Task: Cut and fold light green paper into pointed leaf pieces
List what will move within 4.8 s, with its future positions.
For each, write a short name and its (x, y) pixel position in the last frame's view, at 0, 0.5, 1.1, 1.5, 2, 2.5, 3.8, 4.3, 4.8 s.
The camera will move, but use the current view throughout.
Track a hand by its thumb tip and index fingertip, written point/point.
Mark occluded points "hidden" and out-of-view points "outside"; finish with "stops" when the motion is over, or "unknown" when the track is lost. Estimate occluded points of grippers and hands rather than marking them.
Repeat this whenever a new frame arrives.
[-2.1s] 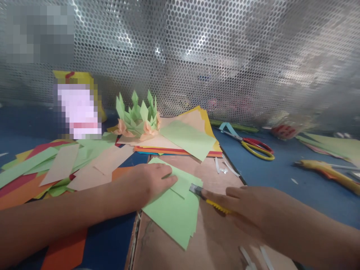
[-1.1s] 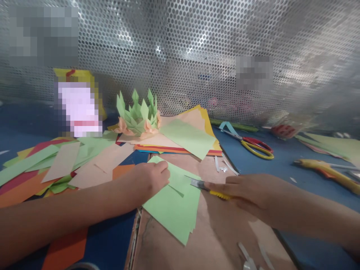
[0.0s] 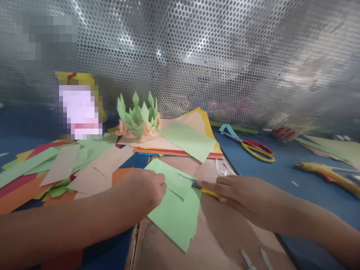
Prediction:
yellow utility knife: (210, 193) (209, 192) (208, 190) (207, 189) (201, 186) (201, 182) (209, 177) stops
flat light green paper sheet: (188, 141) (188, 141) (188, 141) (188, 141) (188, 141) (188, 141) (183, 138) (183, 135) (185, 132)
left hand: (148, 191)/(151, 199) (146, 191)/(149, 202) (138, 191)/(146, 201) (140, 192)/(148, 199) (144, 194)/(151, 200) (149, 193)/(157, 194) (140, 196)/(145, 206) (141, 198)/(146, 207) (160, 192)/(159, 190)
right hand: (220, 196)/(197, 182) (220, 194)/(196, 181) (220, 193)/(195, 180) (217, 193)/(194, 178) (212, 190)/(188, 176) (208, 187)/(188, 173) (202, 153)/(192, 146) (195, 149)/(191, 138) (193, 195)/(174, 167)

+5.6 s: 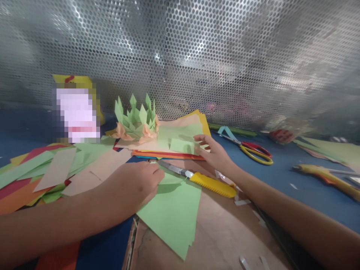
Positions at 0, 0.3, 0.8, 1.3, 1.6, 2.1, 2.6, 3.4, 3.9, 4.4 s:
light green folded paper triangle: (169, 178) (177, 165) (168, 153) (170, 150) (171, 152) (177, 172) (187, 134) (174, 141) stops
small light green paper strip: (183, 146) (188, 149) (198, 156) (193, 161) (189, 165) (194, 161) stops
light green paper sheet: (173, 212) (173, 212) (173, 212) (173, 212) (173, 212) (173, 212) (173, 212) (173, 212) (165, 206) (163, 205)
left hand: (154, 183)/(153, 186) (162, 165)/(160, 167) (161, 159)/(164, 149) (165, 167)/(169, 144) (164, 167)/(169, 146) (166, 178)/(179, 168) (160, 166)/(170, 166) (158, 173)/(167, 178) (169, 166)/(173, 163) (174, 167)/(174, 166)
right hand: (196, 146)/(194, 138) (191, 156)/(184, 149) (191, 156)/(188, 153) (188, 161)/(185, 151) (197, 165)/(197, 169) (188, 151)/(192, 158) (204, 132)/(204, 138) (186, 244)/(162, 226) (190, 188)/(182, 196) (196, 171)/(187, 162)

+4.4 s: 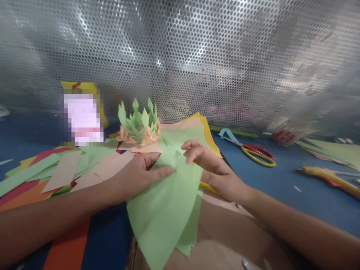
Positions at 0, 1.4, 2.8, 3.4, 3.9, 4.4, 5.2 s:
light green paper sheet: (166, 204) (167, 237) (177, 221) (177, 218) (180, 216) (177, 221) (170, 222)
left hand: (176, 168)/(176, 167) (179, 185)/(176, 173) (178, 175)/(171, 170) (176, 173)/(175, 163) (178, 174)/(177, 163) (176, 177)/(176, 165) (169, 179)/(172, 165)
right hand: (196, 171)/(188, 163) (163, 200)/(162, 198) (171, 195)/(166, 190) (172, 192)/(166, 188) (179, 187)/(172, 192) (175, 189)/(172, 197) (167, 192)/(164, 197)

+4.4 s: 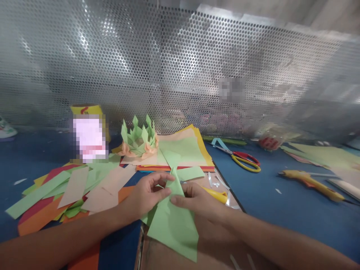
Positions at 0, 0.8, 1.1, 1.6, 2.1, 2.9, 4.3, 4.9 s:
light green paper sheet: (173, 220) (170, 221) (169, 220) (169, 217) stops
left hand: (172, 190)/(172, 181) (167, 192)/(169, 181) (166, 191)/(169, 179) (168, 191)/(169, 178) (167, 186)/(160, 180) (167, 186)/(160, 180) (119, 158)/(122, 155) (170, 183)/(168, 184)
right hand: (172, 199)/(170, 205) (166, 202)/(164, 205) (165, 201)/(163, 204) (165, 199)/(164, 203) (164, 200)/(165, 203) (165, 198)/(166, 202) (164, 199)/(161, 197) (165, 200)/(164, 202)

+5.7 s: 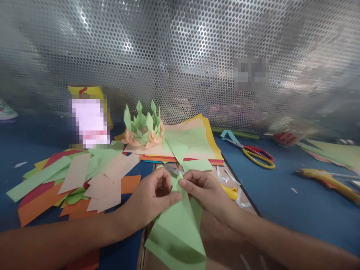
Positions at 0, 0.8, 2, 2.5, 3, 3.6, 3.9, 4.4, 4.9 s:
light green paper sheet: (177, 227) (174, 227) (175, 227) (170, 225) (170, 225) (181, 224) (181, 224) (179, 227) (178, 226)
left hand: (182, 195)/(167, 189) (180, 196)/(168, 193) (179, 200)/(189, 198) (169, 190)/(174, 183) (170, 189)/(172, 184) (165, 184)/(172, 185) (164, 193)/(171, 190) (162, 198)/(171, 194) (168, 197)/(170, 196)
right hand: (179, 181)/(184, 189) (182, 179)/(184, 183) (186, 174)/(187, 181) (181, 201)/(180, 195) (177, 212)/(174, 197) (189, 205)/(173, 201) (183, 209)/(172, 202) (181, 218)/(167, 206) (185, 220)/(169, 206)

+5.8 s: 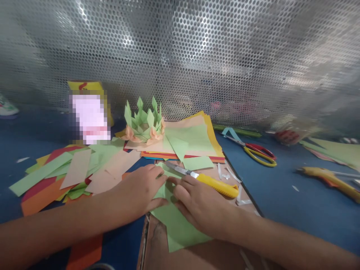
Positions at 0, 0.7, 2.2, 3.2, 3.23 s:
yellow utility knife: (209, 181) (209, 181) (211, 162) (222, 170) (222, 170)
light green paper sheet: (181, 223) (179, 217) (187, 212) (176, 202) (175, 202)
left hand: (164, 202)/(166, 185) (165, 204)/(166, 185) (163, 202)/(168, 195) (159, 168)/(166, 176) (159, 169)/(167, 177)
right hand: (177, 202)/(179, 203) (203, 220)/(199, 218) (215, 164)/(214, 167) (187, 222)/(184, 223) (186, 222)/(183, 223)

